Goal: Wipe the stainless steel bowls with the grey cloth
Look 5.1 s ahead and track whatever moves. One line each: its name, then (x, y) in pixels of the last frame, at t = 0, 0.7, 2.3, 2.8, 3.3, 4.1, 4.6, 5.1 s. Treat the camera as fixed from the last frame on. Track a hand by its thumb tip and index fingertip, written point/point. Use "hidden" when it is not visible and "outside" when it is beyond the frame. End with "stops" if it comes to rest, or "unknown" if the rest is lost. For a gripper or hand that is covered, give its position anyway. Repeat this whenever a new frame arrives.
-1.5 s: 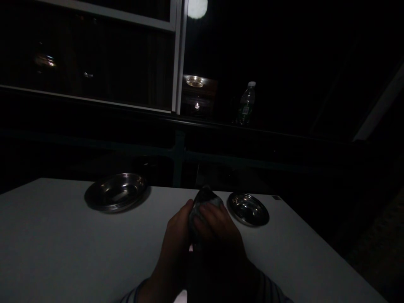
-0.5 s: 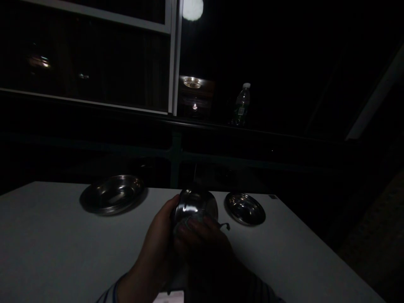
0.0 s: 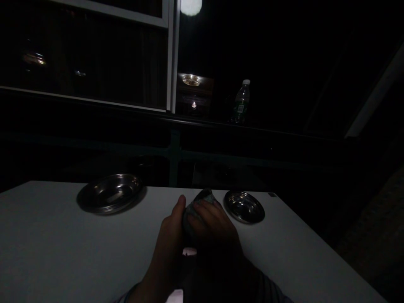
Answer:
grey cloth: (198, 209) (222, 204) (194, 212) (196, 220) (221, 202) (190, 218) (220, 198) (250, 197)
right hand: (192, 235)/(187, 218) (224, 213)/(223, 189) (182, 248)/(174, 229) (185, 257)/(175, 238) (219, 218)/(223, 194) (179, 251)/(169, 233) (225, 200)/(219, 182) (258, 186)/(253, 171)

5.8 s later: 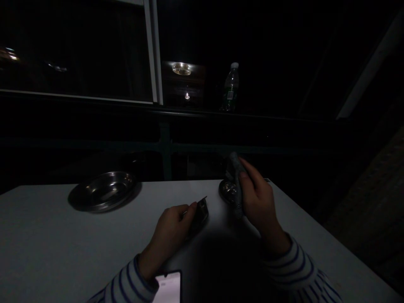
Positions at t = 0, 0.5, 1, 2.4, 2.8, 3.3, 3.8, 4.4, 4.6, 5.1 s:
small deep stainless steel bowl: (196, 217) (192, 218) (193, 217) (192, 229) stops
grey cloth: (235, 181) (234, 184) (232, 185) (197, 210) (201, 218) (200, 221) (196, 217) (189, 189) (187, 191) (198, 211)
left hand: (199, 205)/(196, 226) (205, 241)/(209, 237) (204, 229)/(205, 225) (193, 197)/(189, 189) (193, 202)/(190, 185) (188, 196)/(189, 189) (187, 195)/(189, 189) (191, 196)/(192, 185) (191, 199)/(191, 184) (177, 194)/(184, 187)
right hand: (241, 173)/(236, 158) (240, 175)/(235, 159) (236, 176)/(230, 162) (204, 201)/(198, 195) (211, 197)/(205, 191) (214, 199)/(205, 197) (208, 193)/(204, 190) (192, 216)/(183, 197) (191, 214)/(180, 201) (221, 179)/(217, 183)

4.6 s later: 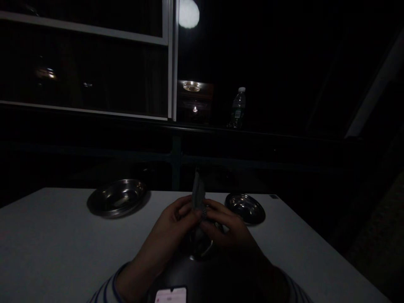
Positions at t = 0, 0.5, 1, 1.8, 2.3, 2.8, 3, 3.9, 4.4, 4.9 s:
grey cloth: (199, 202) (209, 223) (212, 215) (220, 205) (202, 237) (195, 221) (203, 221) (212, 231) (198, 232) (200, 218)
left hand: (203, 210)/(202, 196) (190, 205)/(196, 198) (176, 196)/(173, 191) (207, 217)/(208, 218) (201, 205)/(206, 205) (169, 187)/(167, 182) (169, 193)/(168, 185) (198, 231)/(199, 218) (195, 205)/(198, 213) (196, 205)/(199, 204)
right hand: (202, 225)/(192, 211) (231, 193)/(226, 196) (248, 184)/(244, 187) (245, 189)/(239, 183) (210, 217)/(198, 207) (238, 194)/(234, 186) (241, 196)/(235, 190) (240, 194)/(236, 192) (224, 218)/(217, 212) (192, 255)/(190, 256)

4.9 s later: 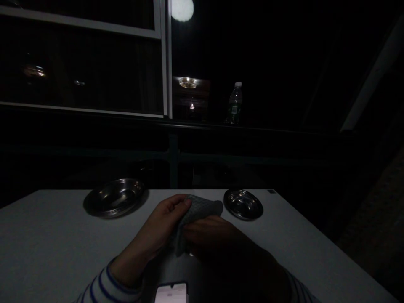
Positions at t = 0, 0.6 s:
grey cloth: (198, 215) (202, 224)
left hand: (194, 202)/(197, 201) (199, 217)/(201, 215)
right hand: (190, 251)/(189, 252) (207, 220)/(204, 213)

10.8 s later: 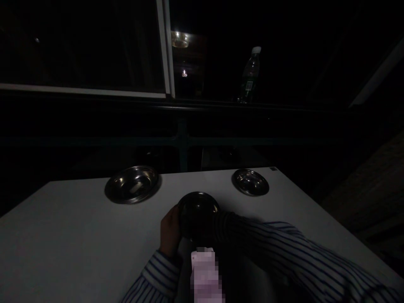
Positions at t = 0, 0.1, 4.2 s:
left hand: (180, 207)/(185, 205) (180, 207)/(186, 205) (182, 216)/(184, 211)

